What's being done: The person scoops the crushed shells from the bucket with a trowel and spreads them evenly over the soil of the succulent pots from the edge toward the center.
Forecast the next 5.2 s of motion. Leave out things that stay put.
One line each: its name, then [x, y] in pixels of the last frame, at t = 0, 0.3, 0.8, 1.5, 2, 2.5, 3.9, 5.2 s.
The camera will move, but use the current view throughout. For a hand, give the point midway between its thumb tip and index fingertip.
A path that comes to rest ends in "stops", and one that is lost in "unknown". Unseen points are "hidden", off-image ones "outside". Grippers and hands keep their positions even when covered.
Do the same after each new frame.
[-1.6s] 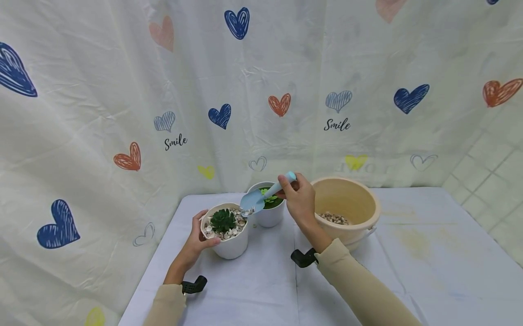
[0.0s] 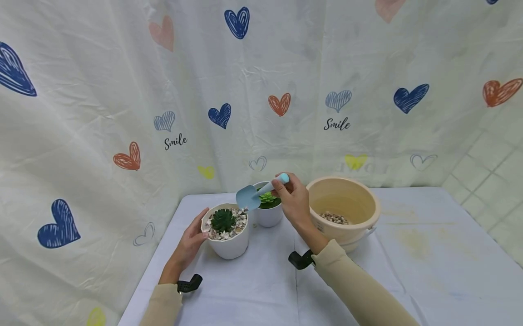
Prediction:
light blue trowel: [260, 192] [258, 193] [256, 193] [256, 193] [275, 186] [335, 178] [336, 201] [335, 208]
left hand: [215, 221] [211, 220] [210, 218] [216, 224] [216, 223] [227, 205] [318, 200] [318, 200]
right hand: [280, 179] [277, 181] [277, 181] [277, 181] [302, 173] [373, 169] [346, 187] [346, 192]

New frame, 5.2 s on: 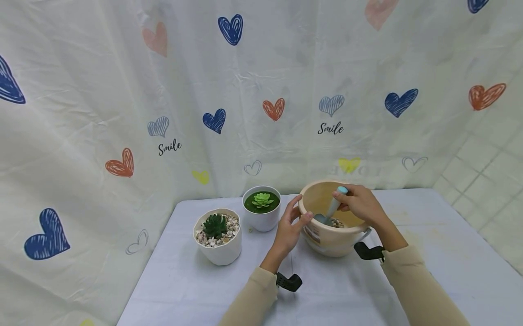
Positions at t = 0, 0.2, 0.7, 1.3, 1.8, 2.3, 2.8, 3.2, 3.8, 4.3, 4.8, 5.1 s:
light blue trowel: [330, 211] [331, 211] [333, 209] [335, 206] [339, 203] [345, 199] [345, 196] [345, 197] [345, 195] [346, 195] [330, 185] [318, 183]
left hand: [313, 204] [314, 204] [314, 204] [313, 204] [313, 204] [313, 204] [313, 204] [313, 204] [304, 207] [276, 203] [269, 202] [268, 201]
right hand: [341, 194] [342, 194] [349, 186] [357, 181] [367, 183] [378, 182] [380, 183] [380, 183] [381, 183] [382, 182] [367, 172] [354, 171]

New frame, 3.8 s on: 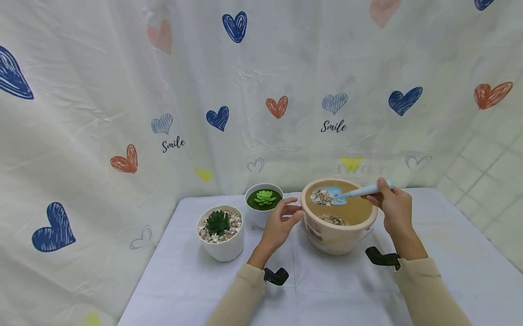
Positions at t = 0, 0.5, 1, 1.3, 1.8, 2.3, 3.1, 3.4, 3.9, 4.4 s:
light blue trowel: [347, 194] [348, 194] [333, 183] [321, 181] [314, 181] [312, 183] [306, 183] stops
left hand: [307, 205] [279, 201] [272, 200] [270, 199] [268, 200] [266, 205] stops
right hand: [384, 181] [385, 180] [370, 171] [357, 170] [345, 170] [341, 169] [331, 167] [328, 167] [327, 168] [324, 169]

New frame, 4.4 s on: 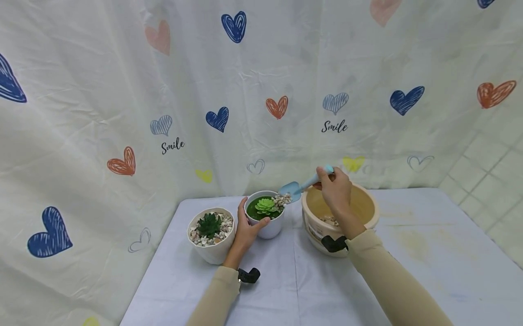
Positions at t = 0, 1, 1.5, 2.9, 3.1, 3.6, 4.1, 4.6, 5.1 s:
light blue trowel: [304, 186] [304, 185] [305, 183] [303, 183] [303, 182] [322, 172] [352, 200] [342, 208] [340, 212]
left hand: [263, 208] [261, 209] [264, 208] [262, 207] [261, 207] [262, 202] [306, 211] [320, 206] [320, 207]
right hand: [326, 170] [329, 168] [327, 168] [324, 168] [325, 168] [357, 160] [371, 181] [348, 191] [349, 194]

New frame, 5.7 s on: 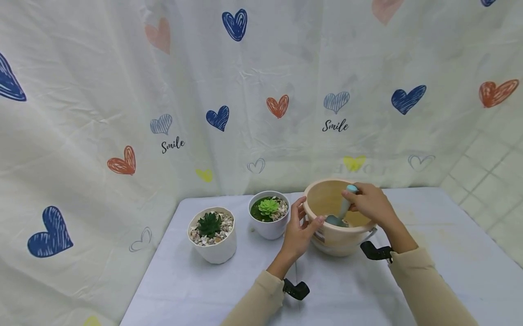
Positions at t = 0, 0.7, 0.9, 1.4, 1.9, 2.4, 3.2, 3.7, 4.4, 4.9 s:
light blue trowel: [341, 214] [340, 209] [341, 205] [345, 200] [346, 199] [347, 198] [342, 183] [322, 180] [308, 181] [308, 183]
right hand: [350, 194] [360, 184] [365, 182] [378, 181] [382, 181] [383, 180] [381, 167] [354, 167] [337, 167] [335, 169]

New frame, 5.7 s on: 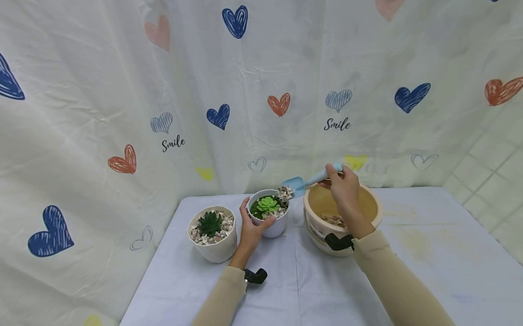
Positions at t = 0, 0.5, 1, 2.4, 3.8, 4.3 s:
right hand: [335, 167] [332, 167] [330, 166] [329, 166] [323, 168] [321, 168]

